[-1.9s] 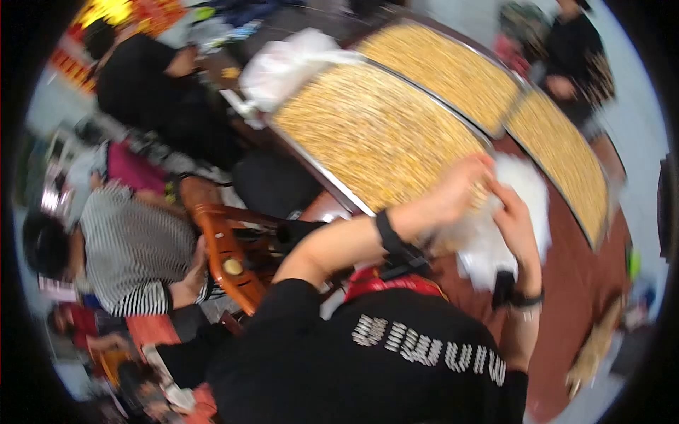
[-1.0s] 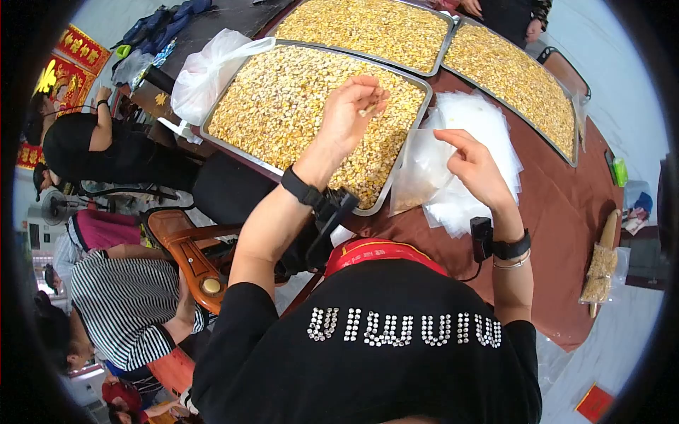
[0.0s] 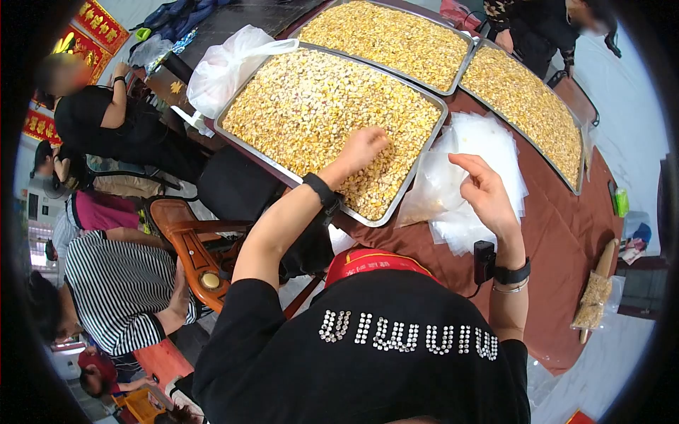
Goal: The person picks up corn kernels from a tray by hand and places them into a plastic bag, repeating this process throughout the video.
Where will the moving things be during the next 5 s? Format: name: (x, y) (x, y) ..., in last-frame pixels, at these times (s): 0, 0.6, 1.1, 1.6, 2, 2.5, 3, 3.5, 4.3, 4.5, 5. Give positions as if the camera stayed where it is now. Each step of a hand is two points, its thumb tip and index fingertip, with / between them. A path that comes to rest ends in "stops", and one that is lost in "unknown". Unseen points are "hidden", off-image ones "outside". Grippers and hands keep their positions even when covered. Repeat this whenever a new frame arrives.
handful of corn kernels: (380, 148) (403, 124) (429, 148) (424, 134) hidden hidden hidden hidden hidden hidden hidden
handful of corn kernels: hidden hidden hidden hidden hidden hidden (357, 134) (430, 143) hidden hidden hidden
left hand: (385, 143)/(385, 139) (393, 96)/(407, 100) (433, 116)/(442, 121) (420, 104)/(430, 110) (386, 161)/(389, 147) (398, 179)/(404, 168) (355, 116)/(363, 121) (424, 106)/(439, 119) (434, 112)/(441, 112) (398, 105)/(404, 108) (384, 167)/(388, 152)
right hand: (466, 187)/(451, 158) (450, 177)/(437, 152) (454, 181)/(439, 153) (455, 182)/(441, 154) (476, 191)/(463, 162) (473, 192)/(459, 163) (464, 186)/(449, 158) (456, 182)/(443, 155) (462, 184)/(447, 156) (472, 189)/(457, 159) (475, 197)/(461, 167)

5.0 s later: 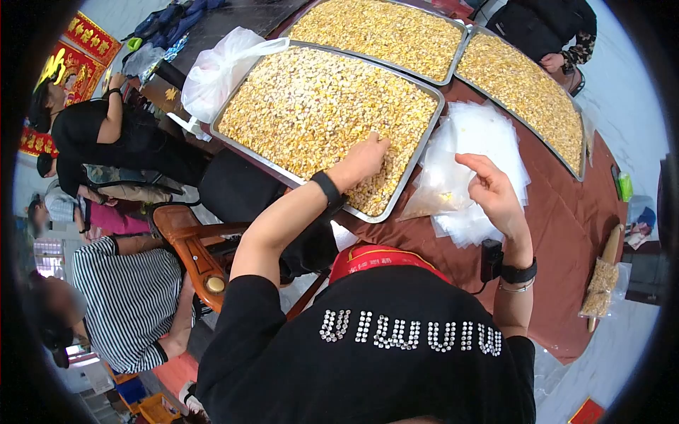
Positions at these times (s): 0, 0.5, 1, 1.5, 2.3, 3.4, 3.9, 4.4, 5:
clear plastic bag with corn kernels: (438, 184) (439, 183) (428, 185) (426, 187) (429, 191) (437, 186) (435, 188) (422, 188) (429, 197)
handful of corn kernels: hidden hidden (353, 139) (405, 118) (434, 153) hidden hidden hidden hidden
left hand: (382, 162)/(385, 146) (401, 154)/(401, 145) (348, 119)/(353, 121) (394, 94)/(407, 99) (437, 123)/(450, 138) (413, 149)/(412, 131) (380, 138)/(380, 134) (369, 101)/(381, 104) (444, 164)/(447, 162)
right hand: (475, 189)/(459, 160) (473, 188)/(455, 159) (462, 183)/(443, 155) (457, 180)/(439, 151) (459, 180)/(442, 151) (468, 189)/(450, 160) (469, 188)/(450, 158) (453, 182)/(433, 154) (459, 181)/(441, 157)

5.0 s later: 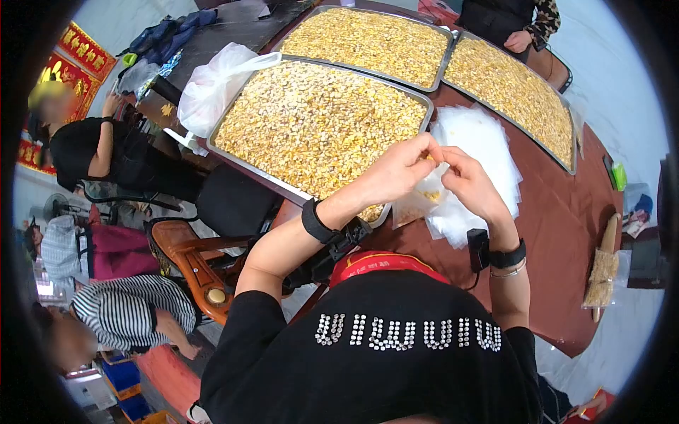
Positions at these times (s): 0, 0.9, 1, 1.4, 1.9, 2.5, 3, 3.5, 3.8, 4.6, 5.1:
handful of corn kernels: hidden hidden hidden hidden (351, 143) (415, 133) (425, 141) (430, 147) hidden hidden hidden
left hand: (433, 164)/(436, 162) (386, 152)/(388, 145) (387, 159)/(389, 150) (388, 169)/(388, 163) (350, 131)/(355, 134) (411, 102)/(419, 110) (427, 111)/(431, 116) (427, 118)/(434, 132) (427, 114)/(444, 128) (388, 178)/(388, 167) (360, 131)/(360, 132)
right hand: (449, 179)/(430, 158) (445, 182)/(426, 160) (445, 183)/(424, 160) (450, 181)/(429, 158) (453, 175)/(435, 152) (452, 177)/(434, 152) (452, 178)/(433, 152) (453, 179)/(435, 154) (451, 181)/(434, 158) (464, 184)/(444, 163) (455, 179)/(438, 159)

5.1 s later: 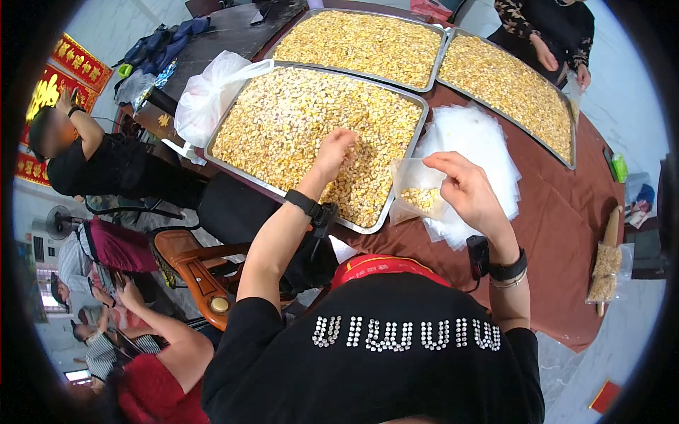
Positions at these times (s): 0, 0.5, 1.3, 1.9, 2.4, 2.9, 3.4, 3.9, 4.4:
handful of corn kernels: (348, 152) (387, 135) hidden hidden hidden hidden hidden hidden hidden
handful of corn kernels: hidden hidden hidden hidden hidden (359, 141) (411, 143) hidden hidden
left hand: (354, 137)/(354, 138) (375, 110)/(387, 113) (425, 139)/(431, 143) (376, 123)/(379, 123) (377, 179)/(374, 170) (356, 127)/(363, 130) (407, 116)/(417, 125) (432, 141)/(437, 147) (431, 166)/(428, 157)
right hand: (449, 185)/(431, 165) (440, 178)/(425, 158) (444, 178)/(427, 156) (449, 178)/(432, 156) (443, 175)/(426, 155) (444, 176)/(429, 157) (439, 174)/(428, 154) (440, 175)/(428, 155) (447, 176)/(432, 153)

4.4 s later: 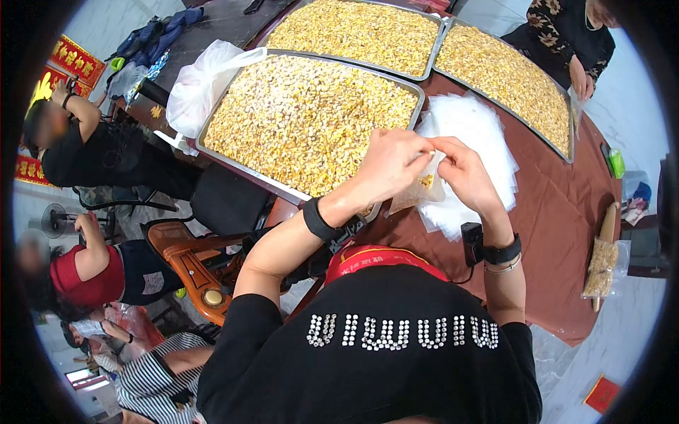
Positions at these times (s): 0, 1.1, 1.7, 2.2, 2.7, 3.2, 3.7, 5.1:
clear plastic bag with corn kernels: (421, 183) (422, 174) (413, 175) (410, 182) (414, 180) (408, 179) (413, 181) (424, 173)
handful of corn kernels: hidden hidden (334, 134) (392, 120) (413, 130) hidden hidden hidden
left hand: (427, 155)/(425, 146) (388, 150)/(390, 140) (333, 119)/(338, 117) (383, 94)/(396, 100) (410, 113)/(418, 121) (380, 115)/(384, 114) (385, 165)/(382, 156) (396, 103)/(408, 110)
right hand: (444, 165)/(429, 142) (452, 169)/(434, 148) (443, 165)/(422, 145) (428, 162)/(414, 141) (431, 161)/(416, 142) (431, 163)/(416, 143) (433, 166)/(418, 147) (447, 162)/(433, 146)

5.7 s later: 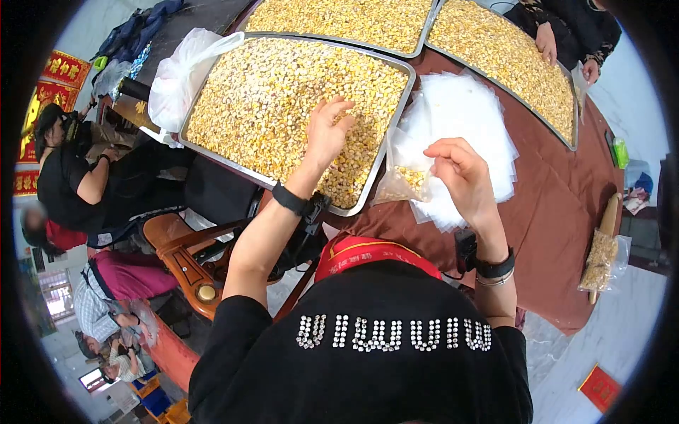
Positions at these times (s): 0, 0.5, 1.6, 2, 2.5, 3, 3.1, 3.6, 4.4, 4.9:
clear plastic bag with corn kernels: (405, 170) (404, 176) (398, 183) (404, 188) (417, 190) (409, 180) (405, 180) (412, 185) (399, 186) (422, 180)
handful of corn kernels: hidden hidden hidden hidden hidden (314, 126) (322, 119) (404, 142) hidden hidden
left hand: (349, 115)/(352, 105) (378, 156)/(385, 134) (348, 153)/(355, 139) (351, 154)/(350, 135) (343, 134)/(343, 132) (302, 105)/(312, 104) (311, 94)/(321, 95) (400, 104)/(412, 120) (360, 137)/(362, 124) (361, 156)/(359, 147)
right hand: (443, 167)/(430, 153) (435, 182)/(435, 176) (443, 208)/(442, 198) (447, 205)/(449, 199) (453, 209)/(456, 202) (437, 206)/(437, 198) (431, 204)/(430, 195) (441, 201)/(440, 195) (437, 201)/(436, 194) (446, 204)/(444, 191)

